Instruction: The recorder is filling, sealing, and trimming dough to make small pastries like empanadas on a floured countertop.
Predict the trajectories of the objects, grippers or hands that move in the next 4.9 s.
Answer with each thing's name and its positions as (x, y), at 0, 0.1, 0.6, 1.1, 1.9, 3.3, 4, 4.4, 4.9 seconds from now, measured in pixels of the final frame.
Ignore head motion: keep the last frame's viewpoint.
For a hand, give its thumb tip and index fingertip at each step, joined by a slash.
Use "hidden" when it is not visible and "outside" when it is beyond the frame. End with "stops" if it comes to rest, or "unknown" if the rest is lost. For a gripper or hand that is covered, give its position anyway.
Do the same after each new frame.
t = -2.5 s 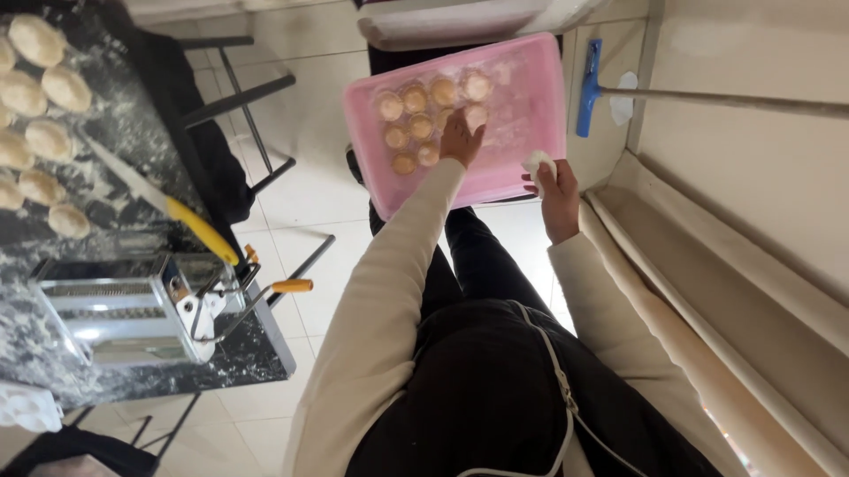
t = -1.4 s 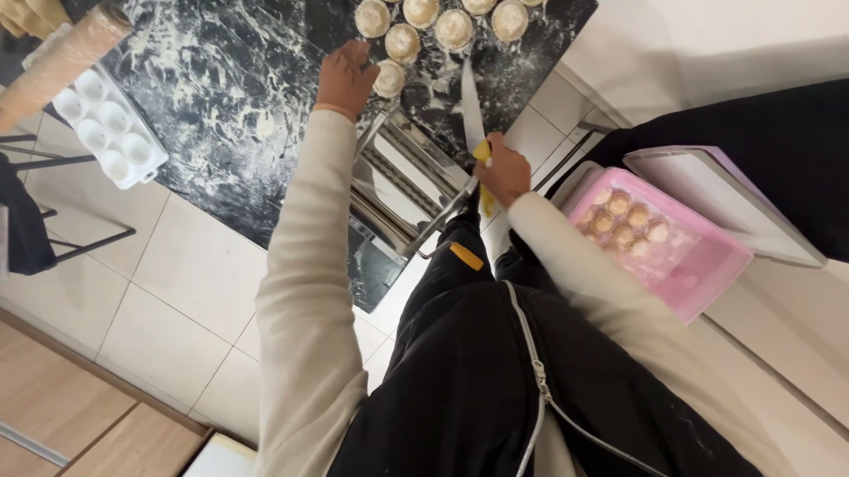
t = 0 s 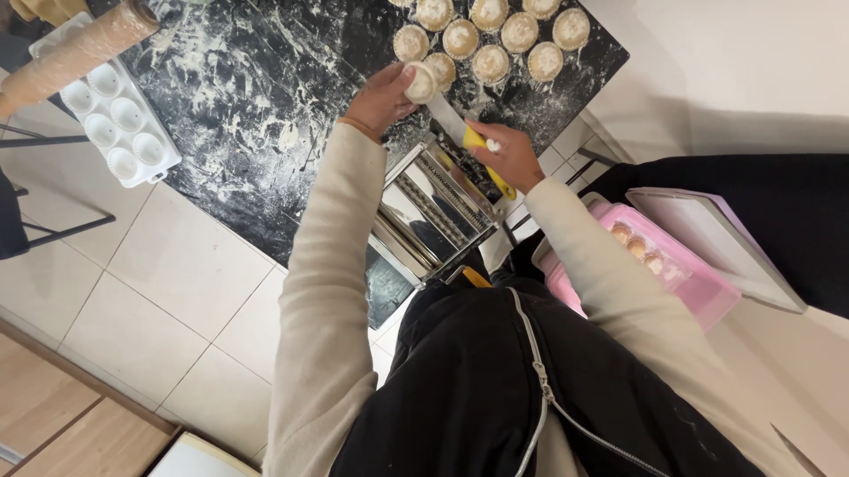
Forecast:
yellow-handled knife: (464, 134) (468, 134) (456, 151) (480, 169) stops
crumpled white paper towel: (494, 146) (496, 143) (477, 157) (504, 108) (517, 74) (507, 95) (521, 108) (521, 129) (504, 134)
round filled dough pastry: (419, 82) (417, 83) (410, 99) (488, 110) (490, 105) (503, 116) (488, 104) stops
left hand: (410, 71)/(411, 66) (415, 76)/(417, 70) (412, 86)/(413, 77) (467, 84)/(487, 85) (471, 86)/(490, 81) (514, 107)/(509, 93) (494, 90)/(495, 82) stops
right hand: (471, 153)/(467, 121) (476, 150)/(471, 116) (464, 166)/(459, 138) (514, 105)/(509, 88) (525, 96)/(506, 97) (530, 82)/(508, 85) (524, 120)/(520, 93) (526, 140)/(516, 123) (516, 143)/(509, 128)

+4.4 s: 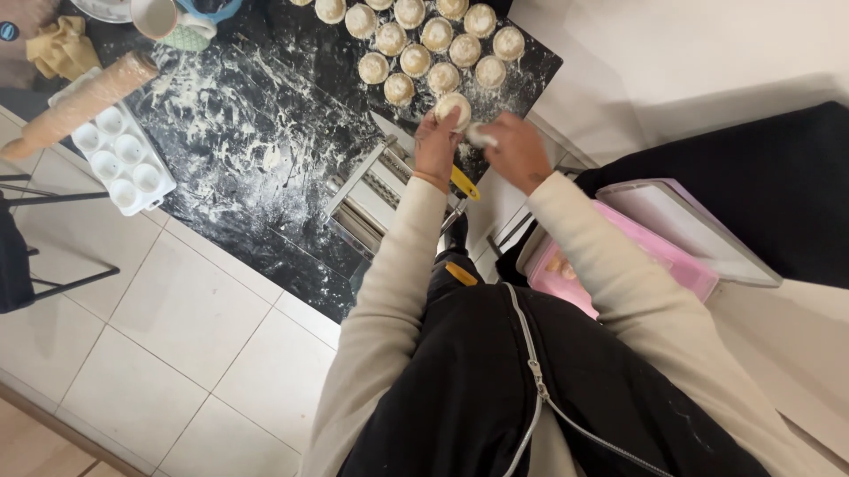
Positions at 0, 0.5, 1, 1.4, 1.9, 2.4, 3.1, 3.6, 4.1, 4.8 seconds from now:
crumpled white paper towel: (482, 136) (467, 140) (498, 110) (476, 139) (465, 116) (482, 128) (458, 115) (452, 121) (458, 112) (468, 113)
round filled dough pastry: (452, 111) (451, 109) (462, 106) (455, 114) (455, 114) (442, 127) (444, 123) (441, 128) stops
left hand: (454, 108)/(455, 100) (453, 106)/(455, 100) (439, 101)/(456, 95) (435, 104)/(448, 96) (435, 105)/(450, 100) (419, 95)/(452, 84) (422, 93)/(461, 77) (421, 96)/(460, 82) (421, 93)/(459, 78) (416, 93)/(451, 76)
right hand: (487, 145)/(476, 131) (478, 147)/(470, 134) (494, 119)/(496, 102) (480, 149)/(471, 129) (473, 135)/(464, 112) (489, 142)/(484, 120) (459, 130)/(450, 110) (458, 145)/(445, 127) (462, 136)/(448, 117) (467, 129)/(461, 110)

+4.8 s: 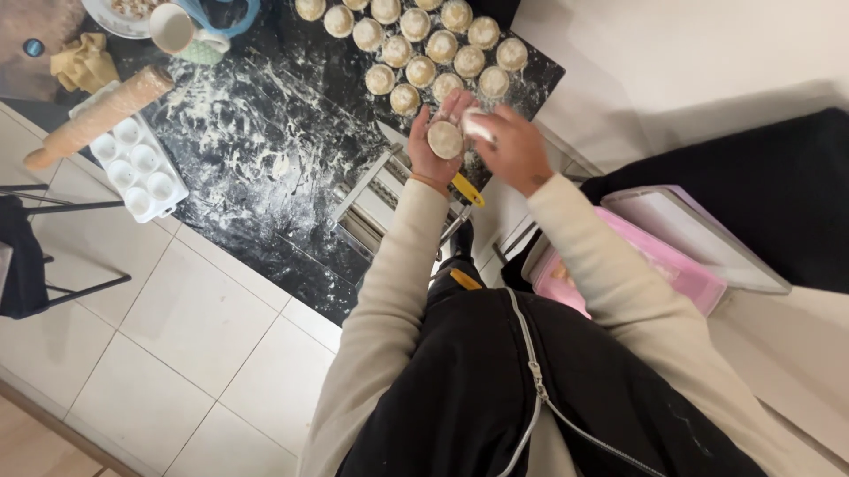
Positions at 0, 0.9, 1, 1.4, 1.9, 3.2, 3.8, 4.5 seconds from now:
yellow-handled knife: (455, 180) (455, 180) (455, 180) (455, 180) (455, 180) (455, 180) (459, 198) (490, 170)
crumpled white paper towel: (476, 125) (489, 154) (500, 132) (544, 156) (714, 318) (682, 316) hidden hidden
round filled dough pastry: (444, 139) (450, 135) (451, 134) (562, 213) (674, 292) (613, 305) stops
left hand: (425, 105)/(460, 88) (432, 101)/(466, 85) (434, 103)/(465, 90) (514, 129)/(516, 138) (676, 297)/(671, 287) (651, 271)/(649, 252) (465, 170)/(458, 149) (475, 125)/(480, 95)
right hand: (476, 140)/(468, 122) (491, 163)/(481, 141) (502, 147)/(500, 128) (560, 160)/(543, 146) (719, 327)/(715, 322) (682, 320)/(680, 306) (452, 208)/(466, 191) (495, 216)/(506, 183)

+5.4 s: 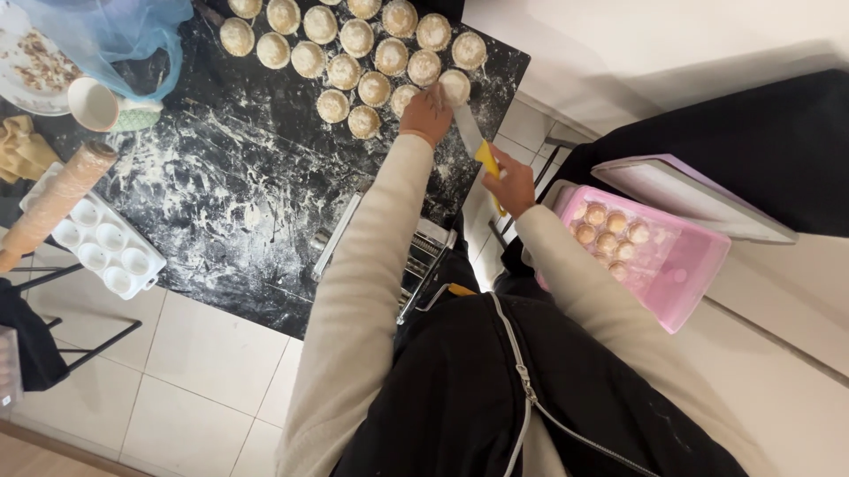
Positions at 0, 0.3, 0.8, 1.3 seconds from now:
yellow-handled knife: (482, 148) (482, 161) (440, 190) (409, 189)
crumpled white paper towel: hidden (509, 189) (487, 158) (460, 122)
round filled dough pastry: (454, 87) (451, 102) (404, 144) (411, 137)
left hand: (447, 104)/(437, 82) (454, 95)/(454, 100) (411, 130)/(411, 122) (395, 108)/(420, 107)
right hand: (486, 175)/(490, 141) (492, 190)/(496, 155) (464, 209)/(451, 180) (461, 129)/(458, 112)

